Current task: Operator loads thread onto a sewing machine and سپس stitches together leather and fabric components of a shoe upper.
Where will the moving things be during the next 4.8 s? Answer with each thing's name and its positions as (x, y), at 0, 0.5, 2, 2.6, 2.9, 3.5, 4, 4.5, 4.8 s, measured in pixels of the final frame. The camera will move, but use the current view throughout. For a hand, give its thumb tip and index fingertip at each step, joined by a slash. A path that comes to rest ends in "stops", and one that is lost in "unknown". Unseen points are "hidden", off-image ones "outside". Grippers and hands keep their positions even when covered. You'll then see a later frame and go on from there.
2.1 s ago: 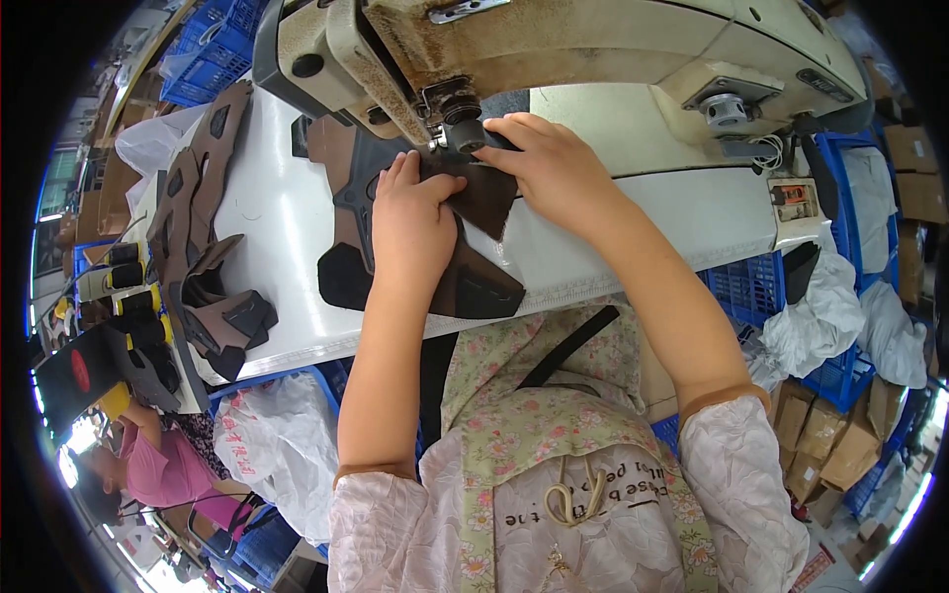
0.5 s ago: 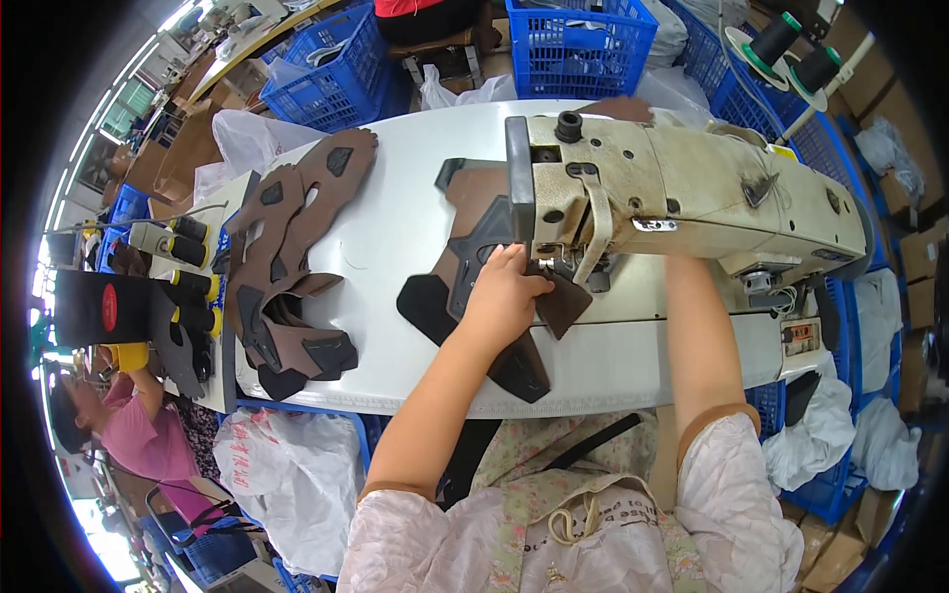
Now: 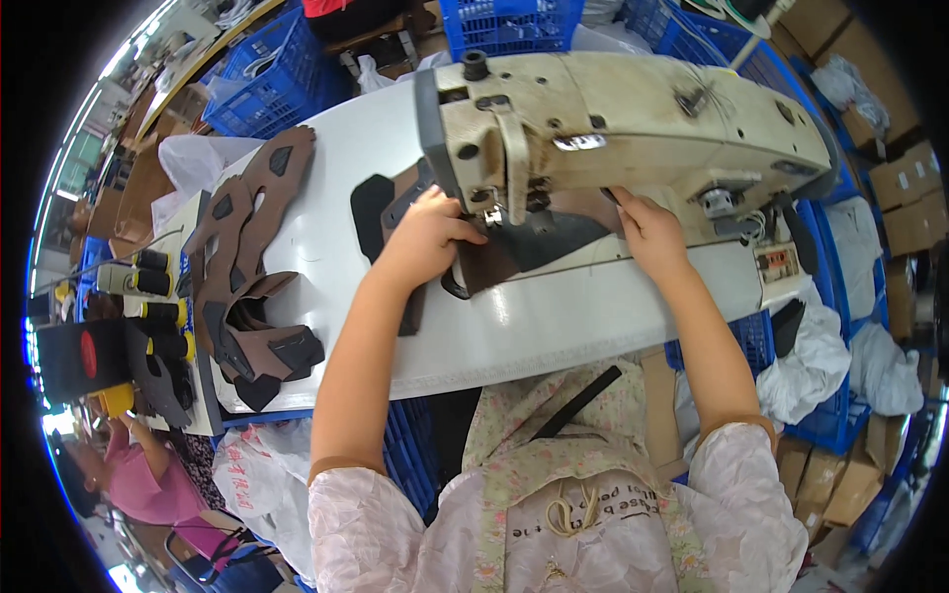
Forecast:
left hand: (448, 239)/(480, 238) (471, 264)/(490, 230) (466, 271)/(491, 242) (467, 273)/(490, 244) (461, 271)/(487, 243) (471, 272)/(492, 246) (465, 266)/(489, 242) stops
right hand: (621, 212)/(610, 188) (540, 268)/(514, 239) (540, 251)/(521, 236) (544, 251)/(521, 238) (540, 252)/(522, 237) (541, 254)/(522, 238) (539, 252)/(520, 233) (549, 247)/(531, 222) (655, 210)/(671, 188)

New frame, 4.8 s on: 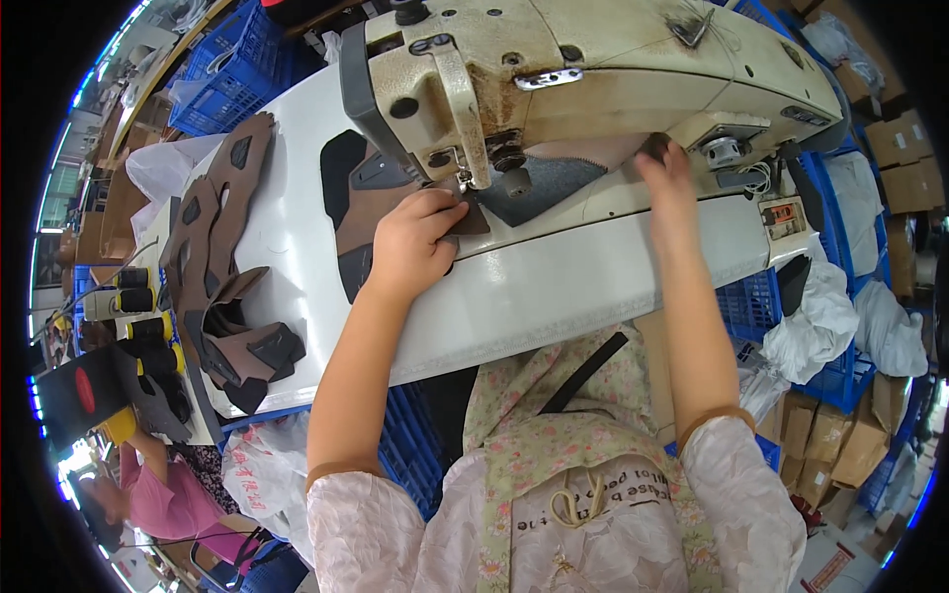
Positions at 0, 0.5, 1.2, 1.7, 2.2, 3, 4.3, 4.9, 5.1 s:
brown and black shoe upper: (385, 193) (378, 197) (382, 193) (380, 194) (380, 189) (377, 176) (361, 169) stops
left hand: (439, 236)/(462, 208) (437, 238)/(459, 210) (431, 240)/(458, 210) (423, 241)/(456, 208) (425, 235)/(453, 204) (402, 233)/(440, 203) (405, 210)/(436, 190) (406, 202)/(434, 182) (409, 197)/(436, 177)
right hand: (640, 159)/(657, 135) (620, 168)/(577, 138) (535, 230)/(505, 196) (527, 222)/(499, 201) (534, 233)/(506, 218) (531, 231)/(507, 220) (496, 216)/(512, 212) (491, 213)/(480, 200) (485, 209)/(486, 193)

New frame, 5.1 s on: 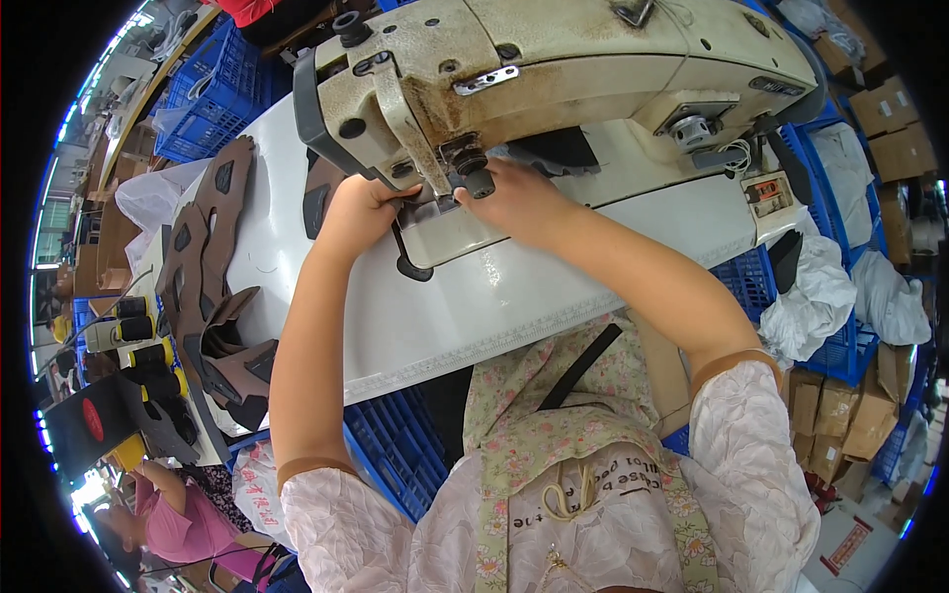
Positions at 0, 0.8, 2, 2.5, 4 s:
brown and black shoe upper: (338, 175) (334, 175) (333, 180) (326, 199) (333, 200)
left hand: (392, 204)/(417, 183) (393, 203)/(417, 182) (398, 200)/(413, 186) (390, 199)/(406, 186) (369, 200)/(377, 187)
right hand: (467, 211)/(467, 194) (464, 204)/(470, 180) (463, 201)/(470, 184) (594, 222)/(586, 218) (807, 129)/(803, 126)

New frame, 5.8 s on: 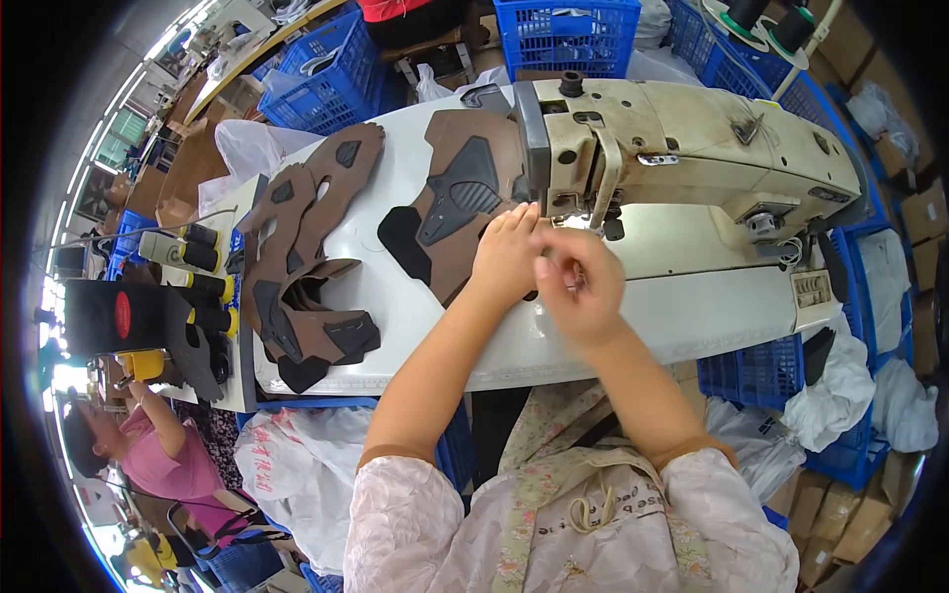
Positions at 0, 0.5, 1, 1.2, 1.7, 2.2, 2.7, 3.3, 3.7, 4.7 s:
brown and black shoe upper: (467, 185) (436, 171) (432, 170) (432, 170) (405, 194) (398, 215) (378, 229) (376, 232) (374, 235) (324, 161)
orange thread snips: (572, 279) (555, 298) (507, 254) (502, 251) (642, 310) (809, 296) stops
left hand: (552, 248)/(549, 228) (469, 234)/(475, 204) (462, 235)/(466, 191) (460, 234)/(459, 185) (442, 238)/(449, 188) (438, 235)/(452, 201) (429, 243)/(445, 214) unknown
right hand: (530, 262)/(563, 202) (550, 273)/(544, 276) (507, 222)/(497, 228) (503, 220)/(493, 225) (617, 318)/(616, 296) (793, 304)/(788, 290) (801, 199)/(816, 189) (806, 202)/(825, 194) (804, 198)/(824, 197) (781, 291)/(785, 263)

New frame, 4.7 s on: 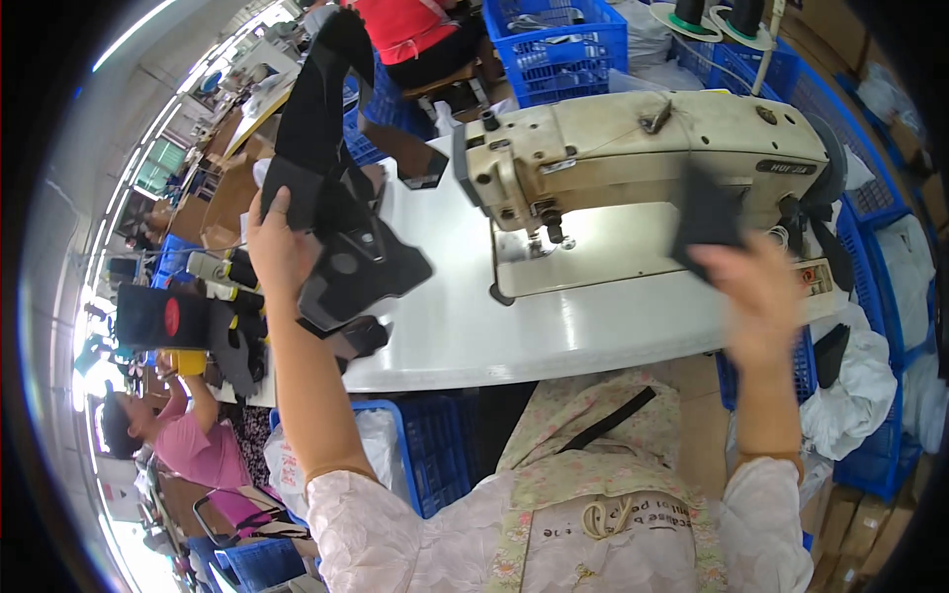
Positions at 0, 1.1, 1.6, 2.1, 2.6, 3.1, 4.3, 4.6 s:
brown and black shoe upper: (334, 193) (499, 392) (492, 403) (503, 395) (498, 378) (520, 382) stops
dark grey fabric panel: (707, 219) (621, 317) (551, 331) (543, 324) (514, 297) (507, 310) (528, 291) (531, 288)
left hand: (284, 196)/(279, 181) (535, 294)/(524, 289) (524, 284)/(529, 288) (528, 288)/(507, 302) (492, 261)/(500, 274) (516, 265)/(507, 272) (535, 306)/(534, 283) (534, 307)/(534, 282)
right hand: (730, 271)/(724, 239) (624, 353)/(615, 338) (571, 365)/(556, 353) (580, 305)/(581, 275) (556, 316)/(563, 292) (565, 307)/(573, 278) (556, 325)/(564, 285) unknown

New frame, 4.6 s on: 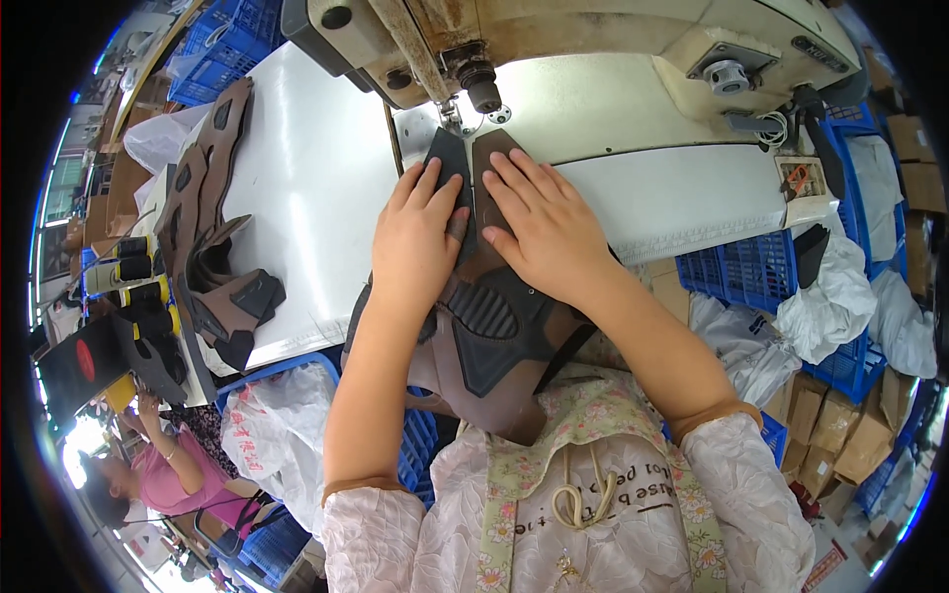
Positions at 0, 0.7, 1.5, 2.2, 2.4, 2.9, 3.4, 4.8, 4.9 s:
brown and black shoe upper: (467, 314) (469, 312) (472, 295) (474, 281) (475, 280) (473, 281) (474, 284) (476, 270) (477, 266)
dark grey fabric panel: (451, 185) (444, 178) (443, 170) (441, 164) (447, 175) (443, 176) (445, 177) (436, 148) (437, 145)

